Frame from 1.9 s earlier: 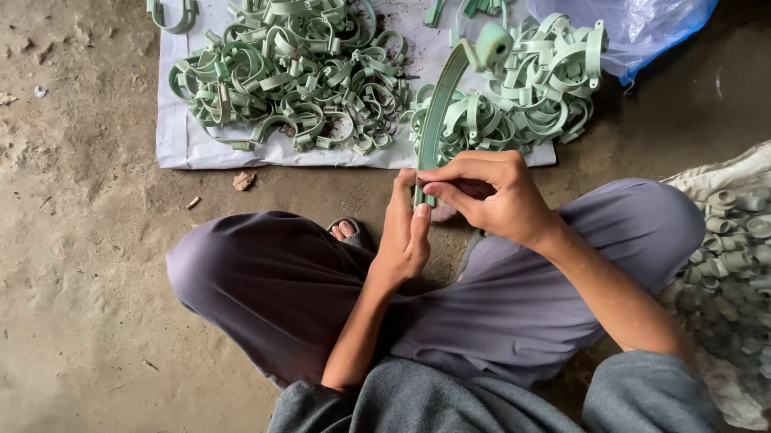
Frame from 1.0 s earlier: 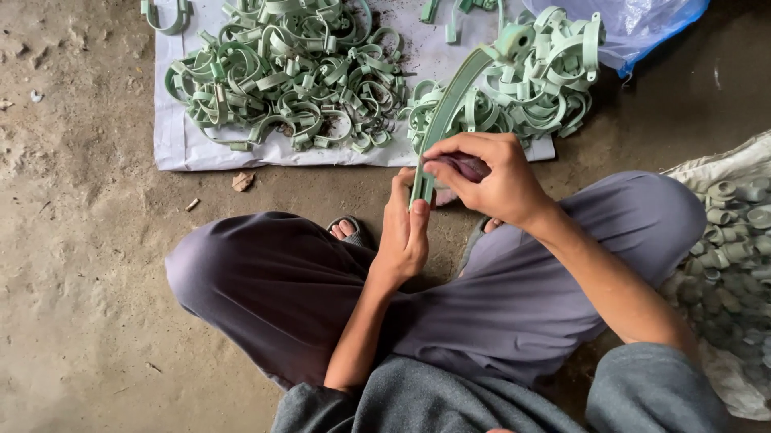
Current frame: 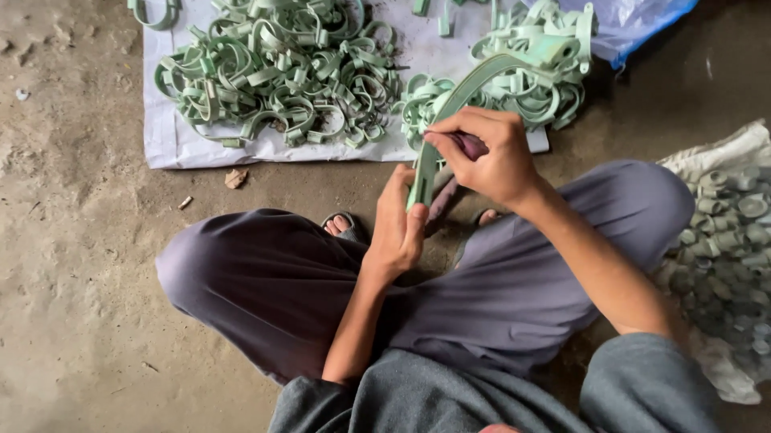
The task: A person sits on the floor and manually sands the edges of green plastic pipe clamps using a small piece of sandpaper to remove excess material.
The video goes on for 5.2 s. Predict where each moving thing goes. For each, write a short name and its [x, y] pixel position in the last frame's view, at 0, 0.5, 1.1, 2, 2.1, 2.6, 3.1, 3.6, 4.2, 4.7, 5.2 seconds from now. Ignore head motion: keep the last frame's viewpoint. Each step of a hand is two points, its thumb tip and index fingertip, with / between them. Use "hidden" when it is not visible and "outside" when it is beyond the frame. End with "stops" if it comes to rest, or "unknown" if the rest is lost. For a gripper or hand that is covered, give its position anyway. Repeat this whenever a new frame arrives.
large green plastic pipe clamp: [461, 94] [452, 98] [454, 106] [440, 119] [445, 115] [441, 111] [444, 115] [434, 117] [426, 176] [426, 203] [403, 185]
pink and grey rag: [460, 162] [458, 168] [447, 185] [452, 166] [500, 139] [459, 154] [455, 168] [445, 169] [486, 147] [490, 147] [442, 198]
left hand: [415, 206]/[428, 181] [411, 206]/[418, 180] [399, 203]/[413, 194] [405, 193]/[406, 192] [396, 192]/[404, 191] [389, 203]/[404, 206] [409, 205]/[385, 184] [414, 197]/[422, 208] [412, 211]/[413, 217] [419, 209]/[415, 200] [413, 198]/[410, 179]
right hand: [429, 131]/[427, 134] [435, 134]/[432, 140] [434, 131]/[427, 134] [449, 104]/[445, 109] [419, 150]/[422, 157] [446, 94]/[454, 84] [439, 106]/[446, 113] [420, 161]/[418, 164] [491, 73]/[496, 84] [502, 72]/[503, 75] [410, 175]/[403, 179]

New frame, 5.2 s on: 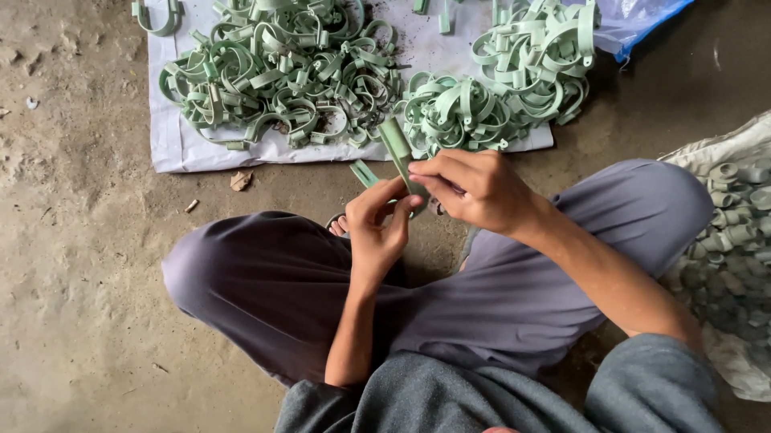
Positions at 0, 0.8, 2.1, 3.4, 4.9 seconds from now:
large green plastic pipe clamp: [408, 180] [404, 166] [426, 131] [423, 114] [430, 108]
pink and grey rag: [448, 192] [445, 195] [467, 175] [501, 146] [458, 177]
left hand: [420, 193]/[416, 174] [380, 180]/[369, 176] [400, 178]/[424, 187] [387, 176]/[400, 184] [389, 183]/[408, 195]
right hand: [416, 170]/[408, 174] [427, 178]/[417, 180] [432, 167]/[436, 149] [417, 172]/[409, 168] [408, 165]/[405, 154]

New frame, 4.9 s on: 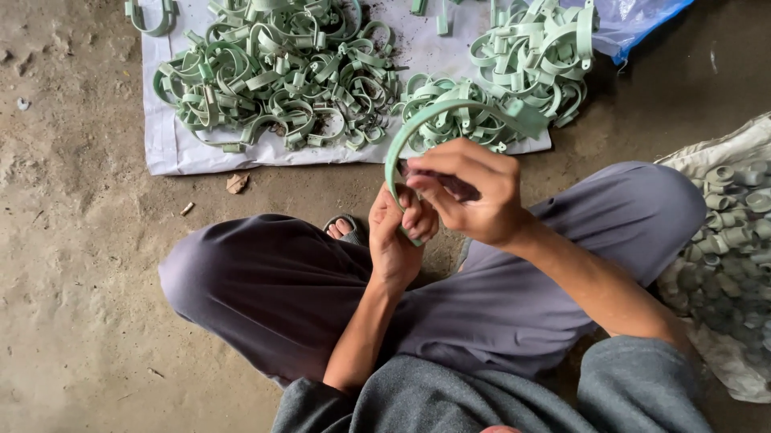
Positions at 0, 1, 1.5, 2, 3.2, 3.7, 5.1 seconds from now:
large green plastic pipe clamp: [426, 114] [432, 132] [415, 140] [404, 147] [469, 80] outside outside
pink and grey rag: [455, 186] [450, 193] [453, 187] [449, 197] [661, 129] [718, 122] hidden
left hand: [385, 190]/[405, 202] [397, 194]/[419, 206] [391, 193]/[414, 206] [378, 203]/[405, 211] [466, 105]/[463, 125] [464, 2]/outside [337, 76]/[328, 58]
right hand: [405, 174]/[402, 163] [421, 153]/[412, 146] [455, 129]/[436, 116] [449, 114]/[436, 120] outside outside unknown

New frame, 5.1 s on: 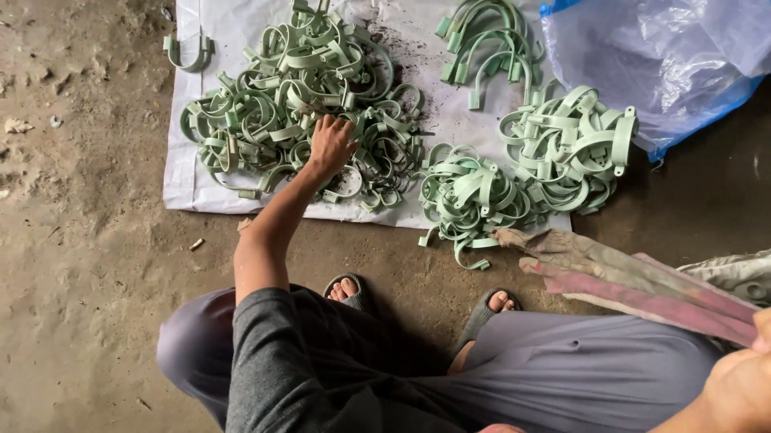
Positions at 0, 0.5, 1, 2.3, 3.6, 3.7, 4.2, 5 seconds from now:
pink and grey rag: hidden [662, 302] [661, 312] [475, 381] [464, 364] [464, 370] [461, 380] [483, 396]
small pale green plastic pipe clamp: hidden hidden [336, 125] [435, 331] [449, 309] [449, 318] [434, 311] [425, 302]
left hand: [358, 145]/[351, 128] [357, 147]/[354, 134] [349, 140]/[349, 136] [428, 361]/[437, 332] [437, 331]/[433, 335] [440, 338]/[441, 322] [426, 333]/[434, 317] [415, 339]/[426, 326]

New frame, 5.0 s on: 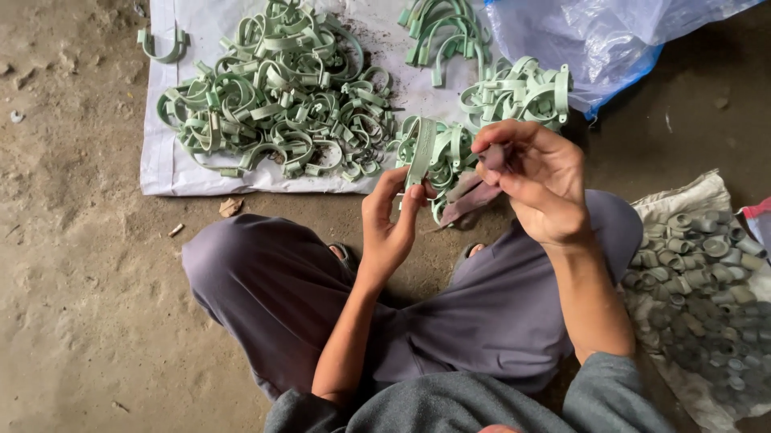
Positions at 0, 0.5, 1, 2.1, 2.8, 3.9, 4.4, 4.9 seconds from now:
pink and grey rag: [477, 186] [479, 216] [461, 236] [426, 222] [431, 217] [449, 207] [430, 223] [458, 224]
small pale green plastic pipe clamp: [422, 149] [408, 154] [399, 158] [415, 155] [419, 154] [437, 160] [425, 163] [450, 184]
left hand: [416, 184]/[424, 173] [403, 193]/[412, 179] [398, 202]/[406, 183] [395, 191]/[413, 176] [406, 194]/[421, 184] [420, 202]/[436, 195] [412, 196]/[427, 201] [424, 207]/[444, 222]
right hand: [499, 178]/[487, 140] [518, 203]/[539, 226] [473, 220]/[512, 185] [412, 188]/[411, 174] [417, 183]/[424, 167] [459, 161]/[454, 151] [426, 186]/[426, 185] [455, 168]/[452, 167]

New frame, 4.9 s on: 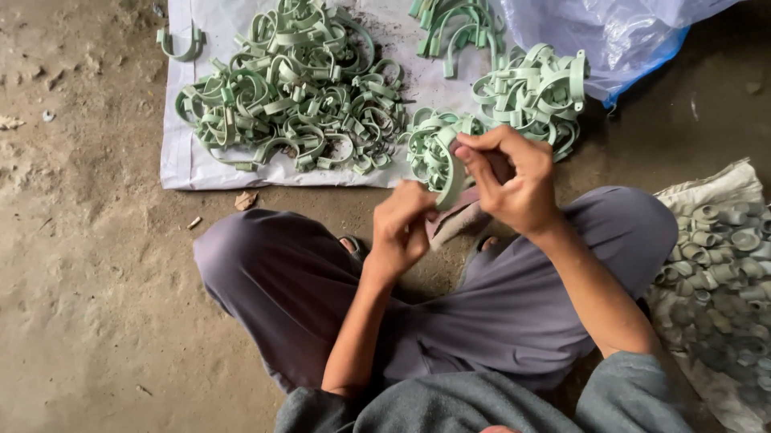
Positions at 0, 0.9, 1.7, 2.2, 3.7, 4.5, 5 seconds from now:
pink and grey rag: [463, 209] [452, 207] [462, 199] [477, 183] [452, 219] [460, 197] [460, 198]
small pale green plastic pipe clamp: [454, 168] [440, 154] [395, 168] [449, 164] [440, 159] [442, 157] [440, 176]
left hand: [429, 193]/[448, 208] [429, 189]/[436, 199] [384, 177]/[398, 191] [446, 206]/[435, 158] [427, 191]/[435, 205] [433, 195]/[436, 220] [443, 204]/[442, 196]
right hand: [459, 152]/[456, 151] [452, 170]/[452, 178] [459, 166]/[458, 159] [473, 143]/[475, 134] [442, 152]/[433, 150] [457, 143]/[451, 139] [434, 163]/[431, 157]

